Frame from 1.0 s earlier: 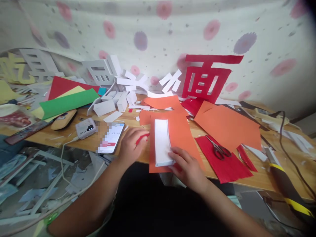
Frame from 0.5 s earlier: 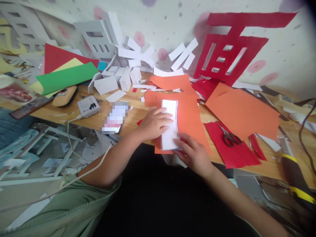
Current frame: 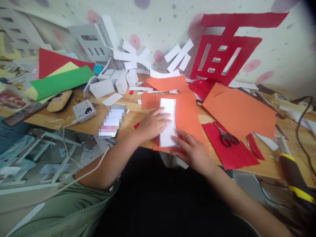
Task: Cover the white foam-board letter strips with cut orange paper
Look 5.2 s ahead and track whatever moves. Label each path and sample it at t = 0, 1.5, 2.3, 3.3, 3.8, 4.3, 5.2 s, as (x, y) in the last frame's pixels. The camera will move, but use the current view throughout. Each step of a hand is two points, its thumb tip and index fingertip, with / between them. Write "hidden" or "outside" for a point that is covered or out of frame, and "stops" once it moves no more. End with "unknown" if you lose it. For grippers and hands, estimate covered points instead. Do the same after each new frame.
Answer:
cream multicolor pen: hidden hidden hidden hidden (189, 104) (193, 113) (209, 146)
left hand: (165, 124)/(171, 123) (169, 128)/(175, 127) (168, 131)/(174, 130) (166, 127)/(172, 126) (166, 128)/(172, 126) (167, 128)/(173, 127) (170, 129)/(175, 127)
right hand: (175, 151)/(172, 138) (216, 134)/(212, 131) (202, 109)/(203, 104) (195, 103)/(198, 100) (180, 112)/(178, 111) (195, 99)/(197, 101) (215, 145)/(205, 137)

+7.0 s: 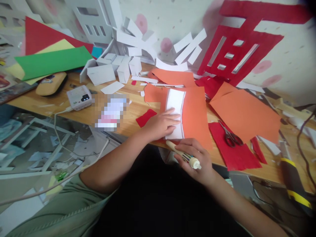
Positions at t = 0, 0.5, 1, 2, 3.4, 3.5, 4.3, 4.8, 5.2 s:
cream multicolor pen: (183, 155) (189, 152) (192, 153) (204, 153) (205, 147) (205, 144) (194, 103) (191, 95) (191, 95)
right hand: (177, 156)/(175, 148) (181, 150)/(180, 146) (184, 152)/(184, 147) (198, 150)/(197, 148) (203, 144)/(201, 143) (202, 141)/(200, 142) (190, 101)/(188, 110) (188, 95)/(186, 103) (187, 96)/(186, 102)

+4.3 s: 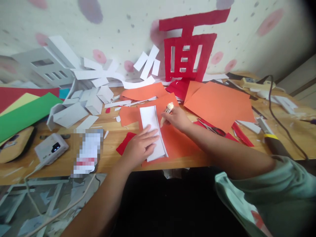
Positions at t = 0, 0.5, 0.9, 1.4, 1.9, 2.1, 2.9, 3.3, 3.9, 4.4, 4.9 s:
cream multicolor pen: (166, 114) (162, 107) (162, 107) (163, 106) (163, 105) (162, 103) (158, 97) (158, 97) (158, 95) (156, 94) (151, 93)
left hand: (153, 144)/(160, 138) (152, 140)/(160, 140) (153, 140)/(157, 136) (153, 133)/(155, 129) (150, 127)/(156, 122) (148, 127)/(156, 124) (146, 124)/(156, 123) (146, 125)/(154, 125) (147, 121)/(155, 124) stops
right hand: (162, 114)/(163, 123) (159, 109)/(160, 117) (158, 110)/(160, 116) (159, 108)/(161, 115) (160, 108)/(162, 114) (160, 107)/(161, 112) (156, 100)/(159, 106) (156, 99)/(158, 106) (156, 99)/(159, 104) (154, 98)/(157, 105) (150, 98)/(152, 100)

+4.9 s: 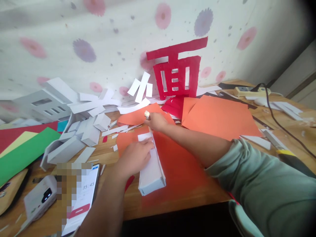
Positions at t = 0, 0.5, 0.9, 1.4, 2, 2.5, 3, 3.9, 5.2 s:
cream multicolor pen: (148, 118) (134, 123) (129, 125) (141, 124) (148, 121) (131, 127) (129, 131) (131, 124) (129, 127)
right hand: (147, 123)/(150, 125) (136, 130)/(139, 131) (132, 132)/(134, 132) (138, 125)/(140, 129) (145, 125)/(149, 128) (129, 132)/(133, 132) (127, 137)/(133, 135) (126, 126)/(133, 128) (121, 128)/(130, 127)

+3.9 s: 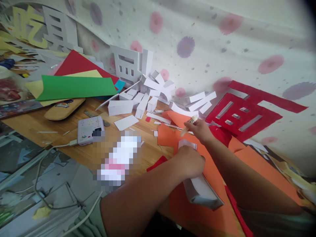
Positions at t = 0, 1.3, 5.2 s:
cream multicolor pen: (190, 125) (192, 127) (183, 158)
right hand: (185, 123)/(187, 128) (187, 123)/(191, 127) (181, 157)/(181, 158)

